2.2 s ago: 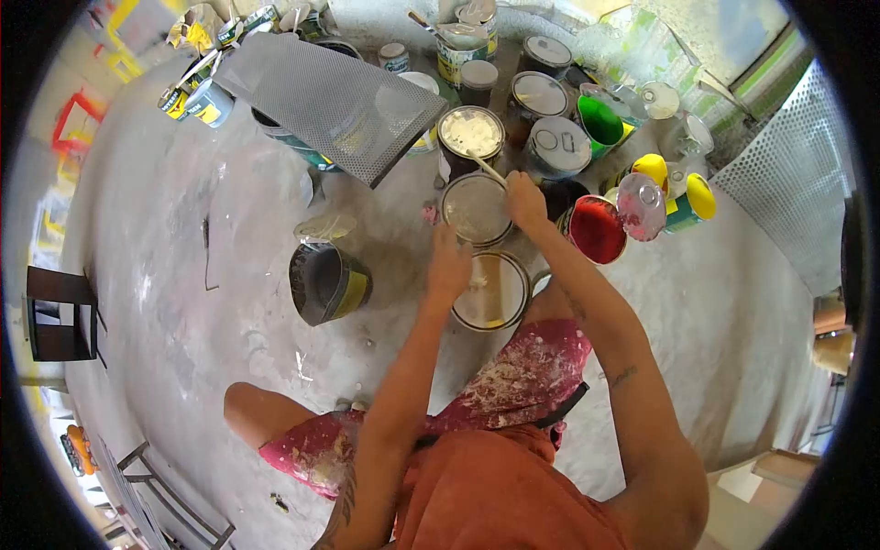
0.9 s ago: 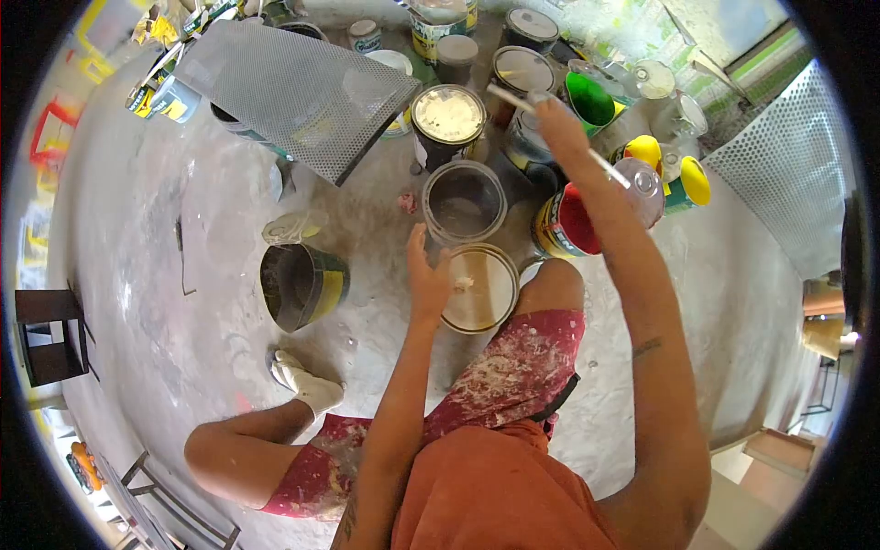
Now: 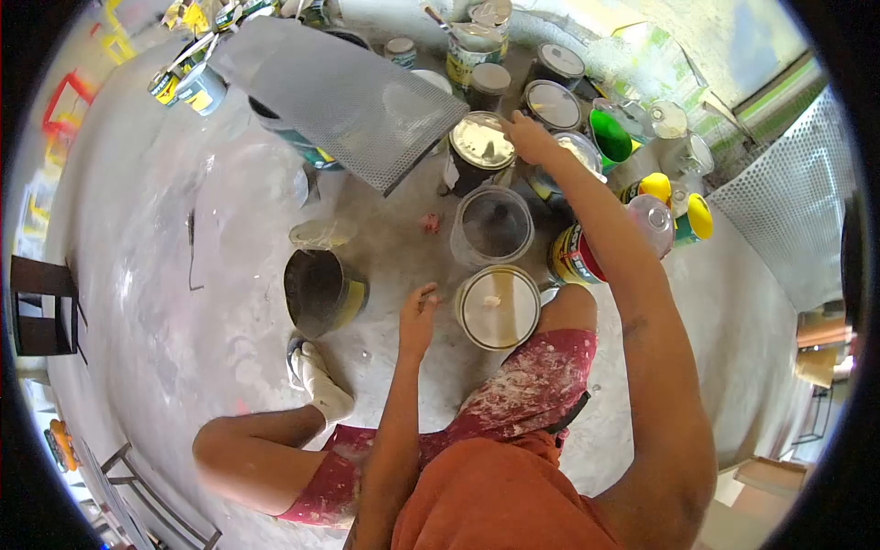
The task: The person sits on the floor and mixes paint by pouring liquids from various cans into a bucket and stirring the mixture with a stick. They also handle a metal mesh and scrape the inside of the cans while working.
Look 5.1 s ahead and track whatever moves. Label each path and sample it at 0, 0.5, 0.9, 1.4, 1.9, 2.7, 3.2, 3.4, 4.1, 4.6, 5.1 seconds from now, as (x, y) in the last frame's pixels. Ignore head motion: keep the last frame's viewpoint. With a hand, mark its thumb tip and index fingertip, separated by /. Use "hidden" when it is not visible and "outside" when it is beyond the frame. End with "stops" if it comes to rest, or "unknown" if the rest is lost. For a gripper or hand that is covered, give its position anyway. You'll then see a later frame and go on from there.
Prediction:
wooden stirring stick: (523, 132) (523, 145) (530, 152) stops
large white can of gray paint: (492, 227) (492, 227) (493, 225) (477, 227) (420, 261) (439, 295) (407, 299) (399, 297) (390, 288) stops
left hand: (433, 297)/(434, 284) (435, 297)/(434, 284) (482, 261)/(465, 226) (458, 261)/(443, 238) (389, 313)/(357, 292) (440, 349)/(395, 310) (396, 331)/(378, 307) (386, 318)/(380, 302) (362, 303)/(383, 294) stops
right hand: (512, 140)/(503, 124) (516, 167)/(511, 157) (524, 199)/(505, 203) (509, 195)/(487, 191) (475, 213)/(441, 209) (489, 265)/(463, 262) (440, 243)/(431, 246) (407, 234)/(415, 239) (369, 217)/(394, 232) (374, 214)/(401, 224) (370, 213)/(399, 219)

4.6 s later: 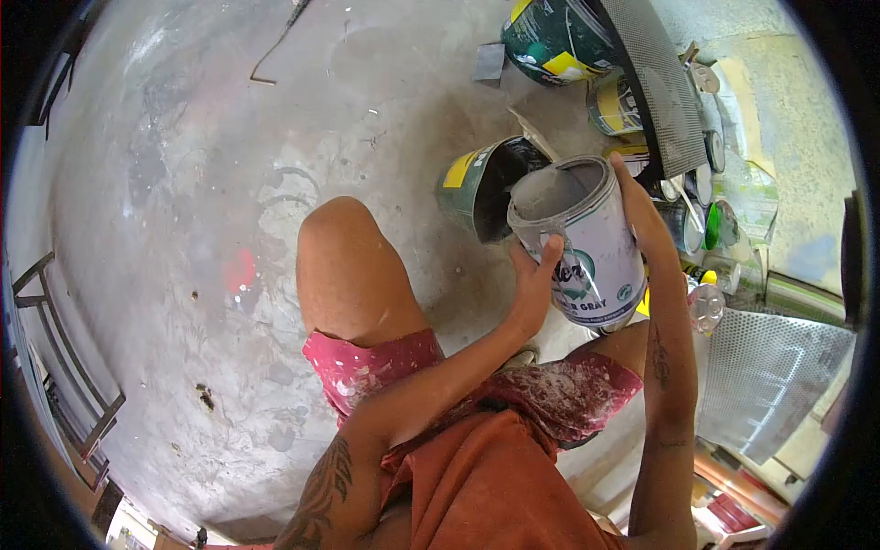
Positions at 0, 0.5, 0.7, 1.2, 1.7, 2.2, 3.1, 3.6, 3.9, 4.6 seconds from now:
left hand: (549, 237)/(537, 232) (546, 235)/(537, 232) (546, 234)/(536, 234) (545, 232)/(532, 226) (543, 230)/(528, 224) (544, 228)/(530, 229) (556, 238)/(528, 230) (555, 271)/(544, 242) (536, 271)/(535, 243) (520, 266)/(532, 237)
right hand: (616, 155)/(597, 177) (608, 149)/(597, 171) (609, 147)/(596, 169) (605, 145)/(593, 168) (601, 140)/(594, 162) (602, 139)/(595, 163) (611, 149)/(599, 165) (628, 167)/(595, 180) (629, 169)/(597, 184) (636, 180)/(598, 179)

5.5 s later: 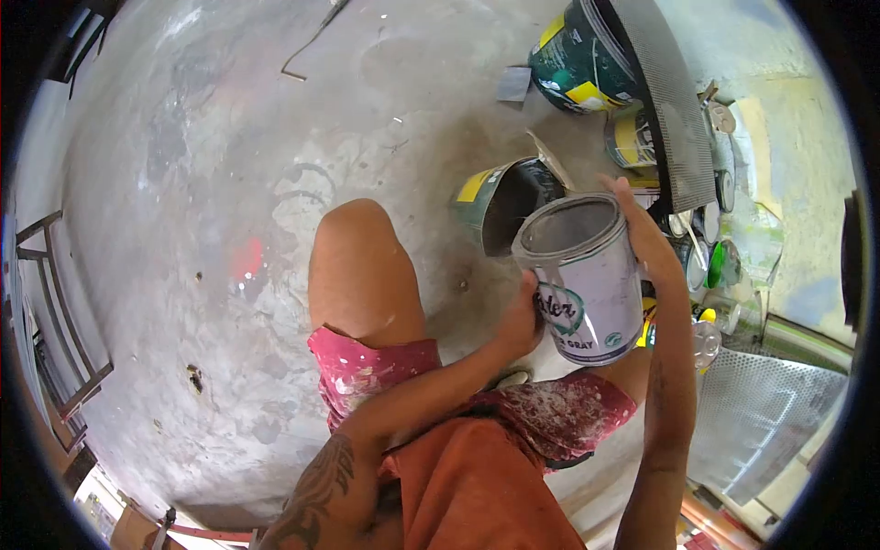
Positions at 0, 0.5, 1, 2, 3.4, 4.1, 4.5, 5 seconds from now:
large white can of gray paint: (580, 276) (584, 269) (583, 268) (573, 271) (569, 280) (571, 276) (562, 277) (581, 293)
left hand: (523, 269)/(557, 261) (525, 256)/(569, 251) (524, 257)/(573, 252) (520, 274)/(545, 257) (494, 274)/(535, 255) (495, 273)/(537, 255) (489, 273)/(532, 255) (536, 299)/(536, 271)
right hand: (625, 178)/(600, 185) (608, 156)/(593, 182) (601, 152)/(602, 176) (629, 195)/(600, 196) (553, 211)/(514, 193) (564, 161)/(534, 160) (578, 137)/(565, 161) (681, 213)/(636, 201)

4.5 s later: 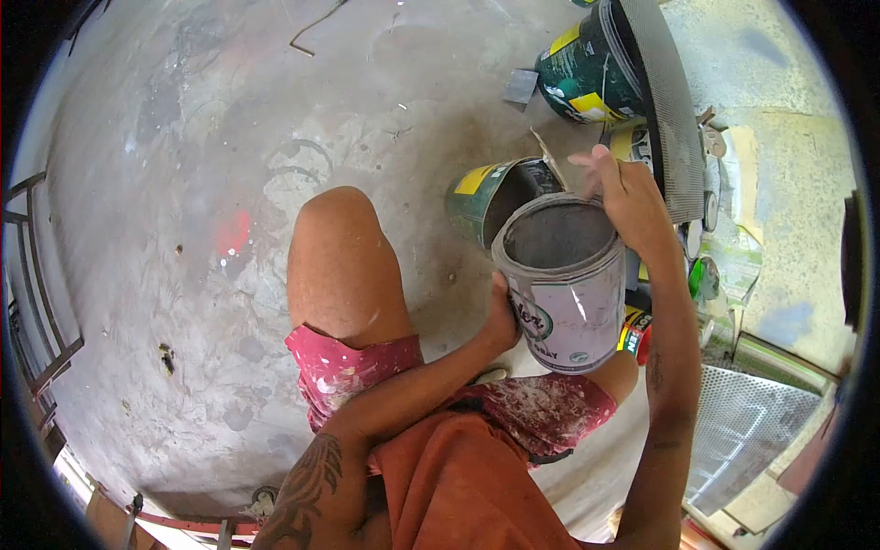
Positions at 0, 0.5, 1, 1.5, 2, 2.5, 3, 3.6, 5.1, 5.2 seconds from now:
wooden stirring stick: (677, 253) (677, 253) (677, 253) (677, 253) (677, 253) (677, 253) (678, 259) (647, 314) (620, 245) (619, 244)
large white can of gray paint: (562, 280) (574, 296) (603, 277) (597, 260) stops
round metal paint can lid: hidden (674, 278) (674, 278) (674, 278) (674, 278) (674, 278) (674, 278) (674, 278) (640, 281) (638, 284)
left hand: (489, 270)/(530, 255) (530, 299)/(529, 271) (577, 251)/(585, 239) (578, 246)/(585, 232) (530, 282)/(525, 263) (541, 334)/(544, 318) (574, 376)/(576, 353) (665, 323)/(652, 323) (641, 272)/(613, 260) (641, 272)/(612, 259)
right hand: (599, 149)/(579, 169) (679, 231)/(637, 215) (655, 249)/(640, 234) (655, 250)/(646, 234) (638, 375)/(648, 353) (631, 404)/(635, 392) (679, 278)/(680, 271) (680, 316)/(677, 301) (609, 310)/(613, 305) (606, 311)/(612, 305)

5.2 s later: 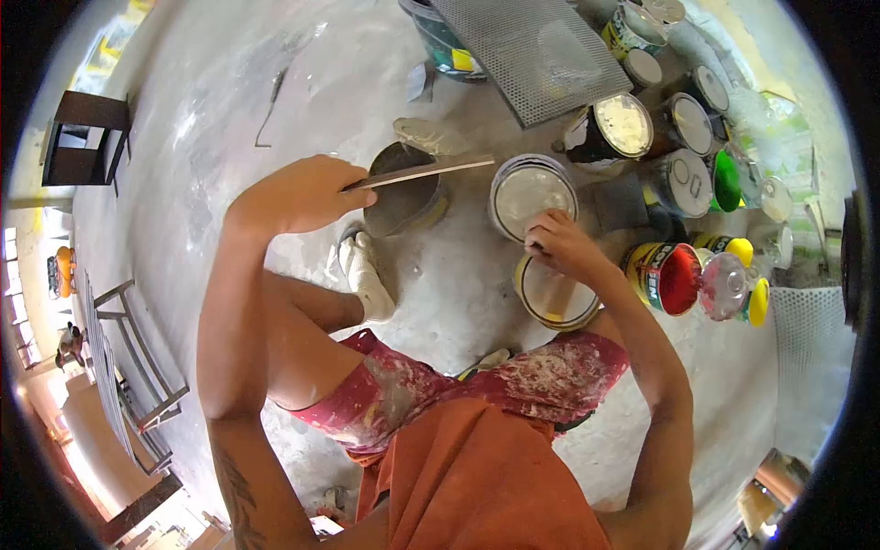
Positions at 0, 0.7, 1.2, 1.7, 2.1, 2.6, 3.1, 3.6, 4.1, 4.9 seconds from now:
wooden stirring stick: (377, 180) (369, 187) (365, 193) (366, 195) (373, 198) (386, 193) (482, 195) (519, 143) (476, 106) (502, 96)
small white paint can: (565, 1) (565, 1) (565, 1) (565, 1) (565, 1) (565, 1) (565, 1) (565, 1) outside outside
left hand: (371, 194)/(353, 197) (364, 199)/(350, 202) (356, 205)/(341, 206) (357, 209)/(342, 211) (364, 212)/(347, 213) (380, 206)/(357, 206) (488, 212)/(461, 206) (515, 158)/(494, 147) (478, 97)/(463, 106) (502, 92)/(487, 109)
right hand: (534, 251)/(535, 242) (547, 253)/(538, 240) (550, 245)/(545, 235) (541, 248)/(538, 233) (514, 221)/(520, 164) (501, 207)/(514, 159) (501, 188)/(498, 153) (648, 89)/(644, 106) outside outside

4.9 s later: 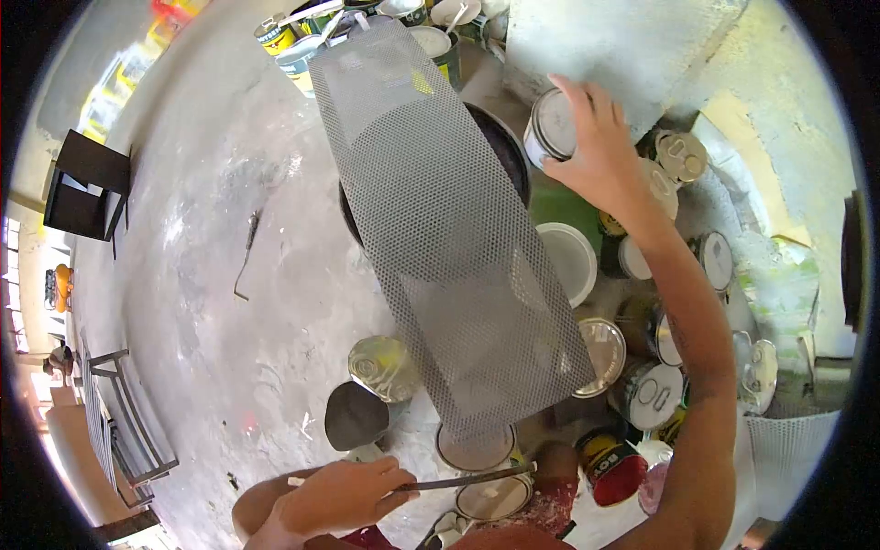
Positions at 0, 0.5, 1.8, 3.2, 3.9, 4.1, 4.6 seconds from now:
wooden stirring stick: (418, 485) (341, 502) (321, 434) (397, 475) (396, 473) (397, 474) (453, 480)
small white paint can: (554, 131) outside (387, 491) (408, 491) (417, 498) (412, 502) (412, 535)
left hand: (414, 496)/(406, 487) (334, 514)/(321, 491) (334, 438)/(326, 432) (403, 484)/(392, 475) (414, 489)/(396, 474) (412, 489)/(393, 474) (461, 480)/(467, 468)
right hand: (559, 157)/(560, 79) outside (401, 496)/(404, 492) (413, 482)/(403, 470) (412, 492)/(413, 462) (409, 491)/(412, 478) (456, 530)/(448, 526)

